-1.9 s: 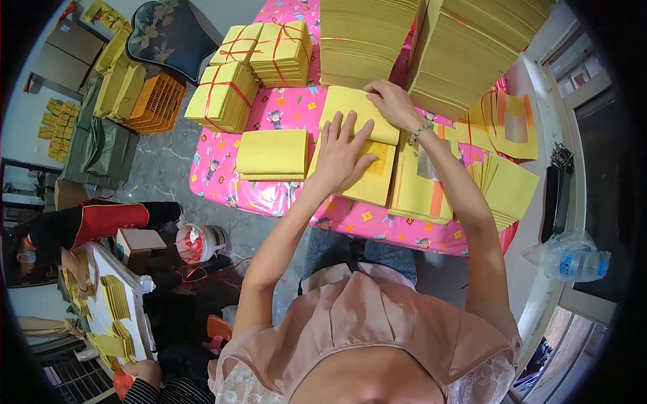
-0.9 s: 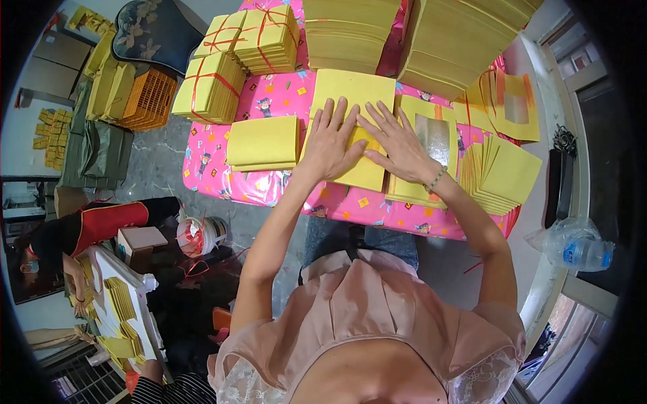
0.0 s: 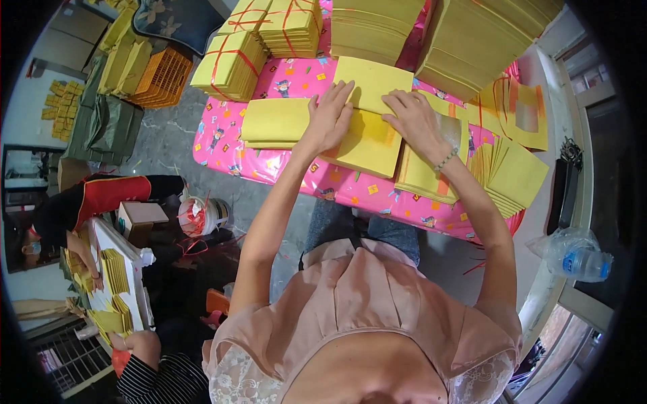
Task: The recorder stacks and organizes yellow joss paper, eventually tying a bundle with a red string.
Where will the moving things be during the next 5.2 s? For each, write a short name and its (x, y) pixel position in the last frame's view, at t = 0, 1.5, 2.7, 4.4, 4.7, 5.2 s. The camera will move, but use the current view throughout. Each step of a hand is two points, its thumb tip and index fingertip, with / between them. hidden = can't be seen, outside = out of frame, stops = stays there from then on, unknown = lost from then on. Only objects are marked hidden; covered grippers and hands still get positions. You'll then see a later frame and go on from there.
batch of yellow joss paper sheets: (372, 86) (286, 122) (284, 123) (278, 120) stops
batch of yellow joss paper sheets: (366, 136) (366, 136) (366, 136) (359, 119) (359, 117) (363, 112)
left hand: (350, 110)/(350, 84) (269, 131)/(252, 125) (290, 131)/(283, 114) (328, 156)/(319, 128) (329, 156)/(318, 126) (333, 124)/(326, 109)
right hand: (387, 119)/(385, 99) (380, 132)/(378, 123) (371, 170)/(374, 154) (374, 150)/(374, 150) (376, 146)/(377, 150) (377, 147)/(381, 130)

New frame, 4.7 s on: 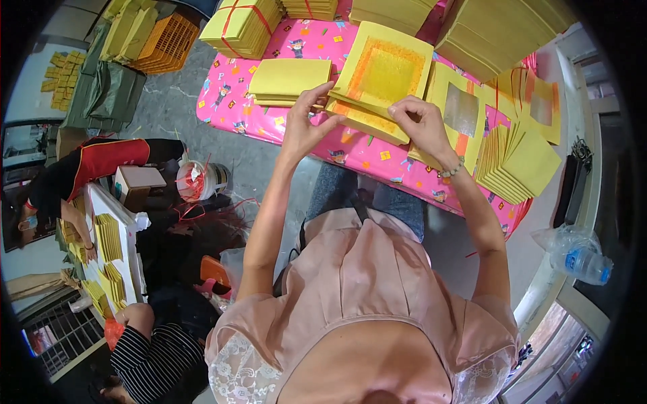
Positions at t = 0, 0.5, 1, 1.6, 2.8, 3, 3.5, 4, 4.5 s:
batch of yellow joss paper sheets: (384, 71) (386, 71) (392, 54) stops
left hand: (342, 116)/(333, 85) (349, 84)/(343, 69) (377, 81)/(384, 53) unknown
right hand: (392, 110)/(393, 115) (395, 111)/(399, 94) (414, 48)/(418, 42) (400, 38)/(401, 33) (406, 96)/(404, 69) (404, 102)/(404, 71) (400, 109)/(400, 75) stops

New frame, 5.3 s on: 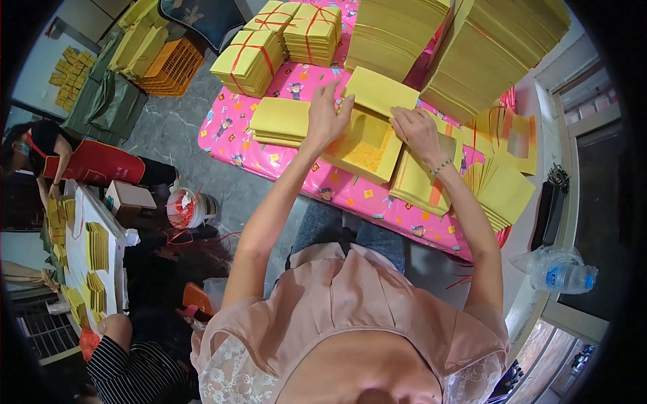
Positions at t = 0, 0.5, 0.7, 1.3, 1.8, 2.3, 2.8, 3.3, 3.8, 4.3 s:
batch of yellow joss paper sheets: (380, 94) (356, 93) (326, 89) (289, 118) (289, 121) (292, 120) (293, 121) (288, 115) stops
left hand: (355, 101)/(338, 81) (342, 96)/(319, 78) (307, 94)/(290, 79) (274, 122)/(260, 115) (276, 126)/(261, 120) (276, 128)/(267, 113) (278, 135)/(288, 121) (291, 140)/(300, 118) (330, 153)/(324, 134) (330, 152)/(325, 135)
right hand: (394, 122)/(395, 110) (384, 113)/(391, 93) (364, 94)/(368, 78) (318, 108)/(316, 95) (318, 109)/(316, 98) (319, 113)/(318, 100) (352, 133)/(355, 122) (371, 172)/(378, 161) (376, 160)/(378, 158) (376, 158)/(378, 158)

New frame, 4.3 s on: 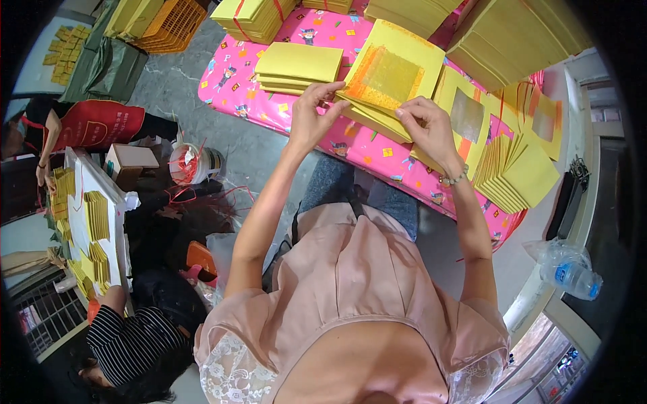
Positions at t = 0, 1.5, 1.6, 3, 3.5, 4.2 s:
batch of yellow joss paper sheets: (391, 73) (419, 42) (419, 40) (415, 40) (424, 34) (425, 41)
left hand: (347, 104)/(341, 85) (386, 85)/(394, 56) (398, 91)/(409, 61) (410, 92)/(414, 60) unknown
right hand: (400, 114)/(400, 115) (426, 56)/(430, 57) (427, 48)/(430, 49) (411, 41)/(411, 37) (412, 92)/(414, 70) (406, 111)/(408, 77)

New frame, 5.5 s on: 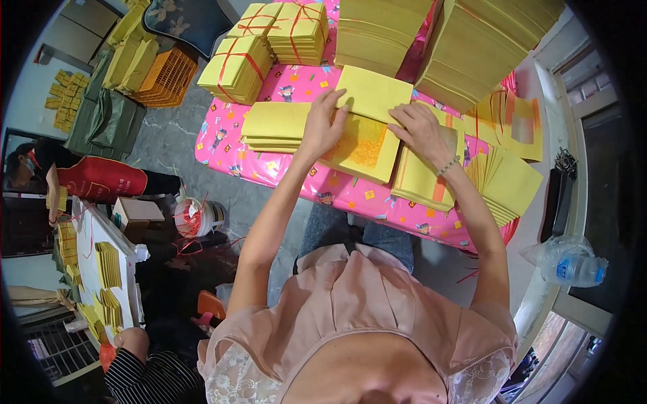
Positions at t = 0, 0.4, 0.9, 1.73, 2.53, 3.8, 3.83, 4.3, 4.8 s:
batch of yellow joss paper sheets: (373, 96) (369, 94) (318, 94) (284, 123) (287, 125) (281, 119) stops
left hand: (347, 111)/(340, 88) (350, 94)/(334, 83) (292, 102)/(283, 87) (267, 132)/(260, 126) (292, 136)/(290, 123) (327, 162)/(324, 140) stops
right hand: (395, 126)/(395, 113) (393, 124)/(393, 114) (356, 85)/(358, 72) (312, 111)/(308, 103) (321, 111)/(319, 102) (376, 161)/(378, 159) stops

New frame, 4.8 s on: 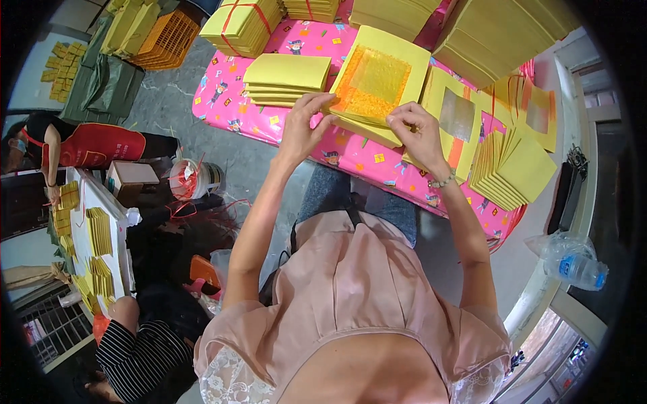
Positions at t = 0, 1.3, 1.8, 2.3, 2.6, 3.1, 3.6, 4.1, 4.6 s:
batch of yellow joss paper sheets: (380, 79) (393, 48) (394, 43) (393, 43) (393, 42) (391, 44) (399, 38) (404, 40) (402, 43)
left hand: (334, 117)/(333, 97) (377, 104)/(382, 72) (398, 95)/(399, 58) (398, 96)/(400, 61) (400, 101)/(402, 65) (398, 103)/(401, 68) unknown
right hand: (389, 120)/(389, 120) (409, 69)/(412, 67) (409, 49)/(416, 45) (392, 47)/(398, 40) (393, 46)/(399, 40) (392, 48)/(397, 41) (400, 73)/(404, 54) (398, 111)/(403, 79) (396, 115)/(397, 82)

